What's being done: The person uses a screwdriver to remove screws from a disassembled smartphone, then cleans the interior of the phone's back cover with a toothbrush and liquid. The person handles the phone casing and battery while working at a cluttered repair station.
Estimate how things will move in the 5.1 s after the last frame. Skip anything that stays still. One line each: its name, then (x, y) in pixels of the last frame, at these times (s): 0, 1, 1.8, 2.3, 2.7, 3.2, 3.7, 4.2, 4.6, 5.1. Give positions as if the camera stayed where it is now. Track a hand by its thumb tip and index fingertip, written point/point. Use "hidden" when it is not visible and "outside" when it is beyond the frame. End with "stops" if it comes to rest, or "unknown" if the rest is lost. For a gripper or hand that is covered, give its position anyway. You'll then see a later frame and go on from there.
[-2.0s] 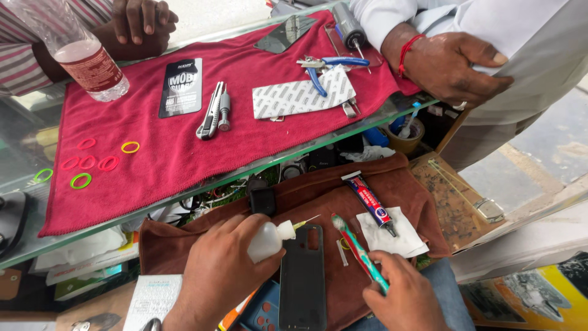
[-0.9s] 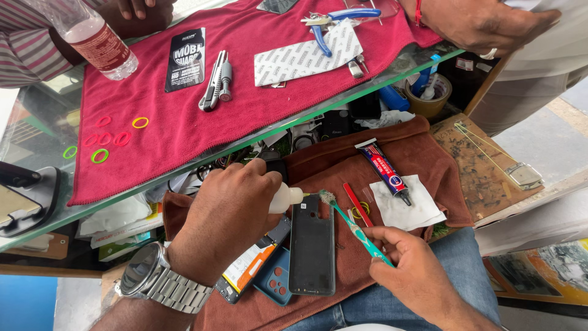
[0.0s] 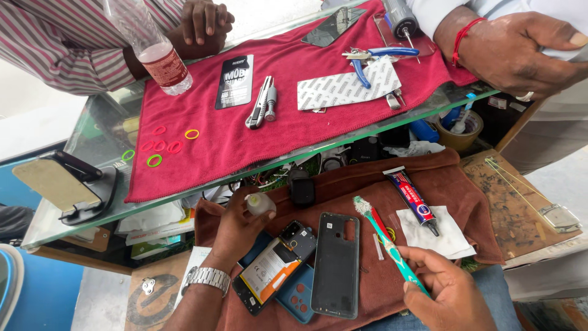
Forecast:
small translucent squeeze bottle: (259, 204) (269, 209) (274, 210) stops
green toothbrush: (391, 248) (540, 262) (569, 264) (549, 252) (454, 223) (362, 207) (380, 185) (361, 198) (365, 205) (338, 229)
dark green phone back cover: (336, 266) (336, 266) (338, 264) (322, 269) (340, 280) (336, 268) (307, 256) (336, 265) (332, 269) (352, 297)
left hand: (272, 213)/(259, 190) (280, 217)/(271, 194) (325, 244)/(298, 222) (301, 237)/(310, 224) (292, 233)/(346, 227) (289, 227)/(326, 224) (245, 224)/(283, 195) (275, 232)/(312, 210) (268, 230)/(312, 206) (289, 225)/(365, 241)
right hand: (407, 288)/(397, 254) (539, 286)/(552, 263) (563, 287)/(569, 280) (545, 274)/(550, 274) (460, 235)/(444, 218) (375, 207)/(371, 202) (389, 190)/(395, 178) (371, 201)/(374, 188) (377, 206)/(379, 196) (351, 220)/(344, 207)

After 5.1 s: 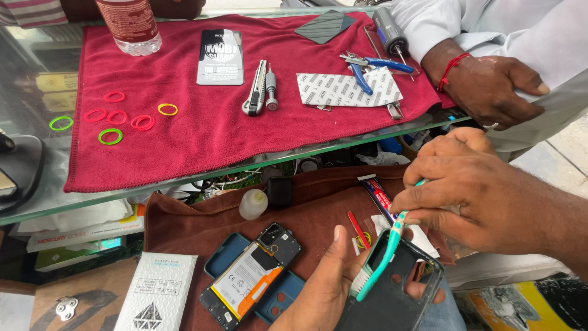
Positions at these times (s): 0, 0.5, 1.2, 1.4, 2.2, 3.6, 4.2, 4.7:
green toothbrush: (397, 228) (374, 200) (337, 255) (344, 262) (343, 274) (375, 237) (377, 267) (358, 258)
dark green phone back cover: (390, 299) (373, 285) (330, 251) (335, 253) (254, 219) (273, 240) (240, 235) (294, 242)
left hand: (335, 220)/(417, 242) (308, 209)/(399, 230) (263, 199)/(321, 177) (281, 201)/(336, 186) (198, 203)/(243, 161) (220, 222)/(238, 178) (183, 231)/(198, 183) (246, 235)/(253, 187)
right hand: (416, 219)/(404, 204) (382, 195)/(376, 176) (352, 251)/(345, 229) (356, 261)/(352, 235) (362, 278)/(364, 266) (381, 233)/(391, 217) (393, 282)/(410, 277) (368, 271)/(382, 284)

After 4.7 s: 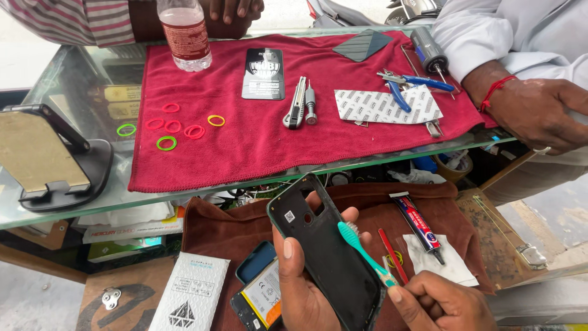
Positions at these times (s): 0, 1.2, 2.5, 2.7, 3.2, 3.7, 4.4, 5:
green toothbrush: (385, 275) hidden (342, 202) (362, 249) (380, 278) (407, 272) (410, 259) (410, 259)
dark green phone back cover: (326, 253) (358, 258) (320, 237) (303, 231) (290, 232) (312, 263) (436, 280) (410, 288)
smartphone body with battery: (266, 294) (266, 294) (266, 294) (266, 294) (266, 294) (266, 294) (266, 294) (297, 272)
left hand: (282, 243)/(288, 197) (317, 225)/(347, 193) (270, 212)/(309, 175) (254, 215)/(291, 172) (240, 227)/(244, 177) (223, 242)/(299, 182) (396, 250)/(389, 223) (306, 293)/(280, 229)
right hand: (396, 289)/(410, 304) (445, 231)/(449, 222) (405, 252)/(409, 235) (410, 276)/(420, 266) (401, 296)/(408, 292) (435, 288)/(426, 281) (421, 289)/(416, 276) (389, 304)/(388, 286)

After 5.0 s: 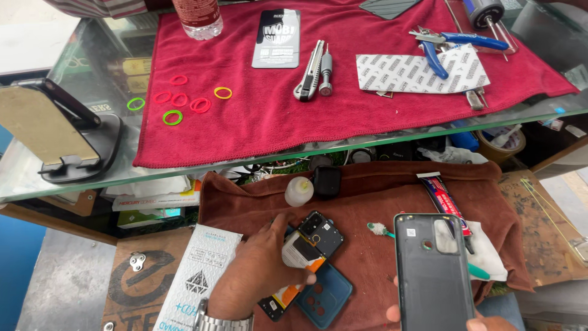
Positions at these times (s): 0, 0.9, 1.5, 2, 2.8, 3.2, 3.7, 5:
dark green phone back cover: (434, 280) (485, 248) (383, 249) (384, 250) (420, 288) (422, 286) (426, 280) (506, 290)
smartphone body with battery: (299, 262) (341, 271) (351, 258) (355, 258) (404, 300) (404, 303) (407, 298) (502, 315)
left hand: (311, 283)/(287, 214) (297, 215)/(390, 213) (320, 226)/(372, 207) (336, 231)/(373, 205) (395, 298)/(393, 267) (413, 298)/(406, 269) (412, 292)/(419, 265) (377, 267)/(412, 257)
right hand: (408, 296)/(409, 276) (459, 271)/(462, 244) (410, 275)/(401, 254) (408, 276)/(401, 255) (489, 318)/(478, 283) (488, 330)/(483, 290) (455, 309)/(466, 269) (562, 310)/(585, 292)

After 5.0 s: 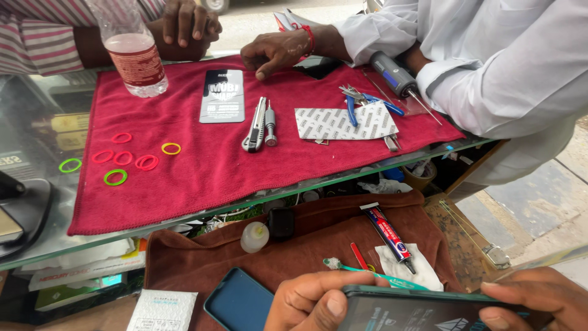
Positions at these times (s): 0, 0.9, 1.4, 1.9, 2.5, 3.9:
dark green phone back cover: (441, 294) (397, 287) (412, 300) (428, 270) (397, 315) (376, 266)
smartphone body with battery: (436, 313) (397, 311) (403, 319) (418, 298) (397, 320) (352, 290)
left hand: (339, 291)/(367, 277) (349, 295)/(373, 271) (360, 307)/(379, 289) (376, 311)/(373, 280) (408, 325)/(387, 295) (318, 263)/(322, 235)
right hand: (484, 305)/(495, 286) (443, 304)/(440, 286) (428, 315)/(424, 282) (455, 302)/(459, 282) outside/(418, 316) outside/(415, 295)

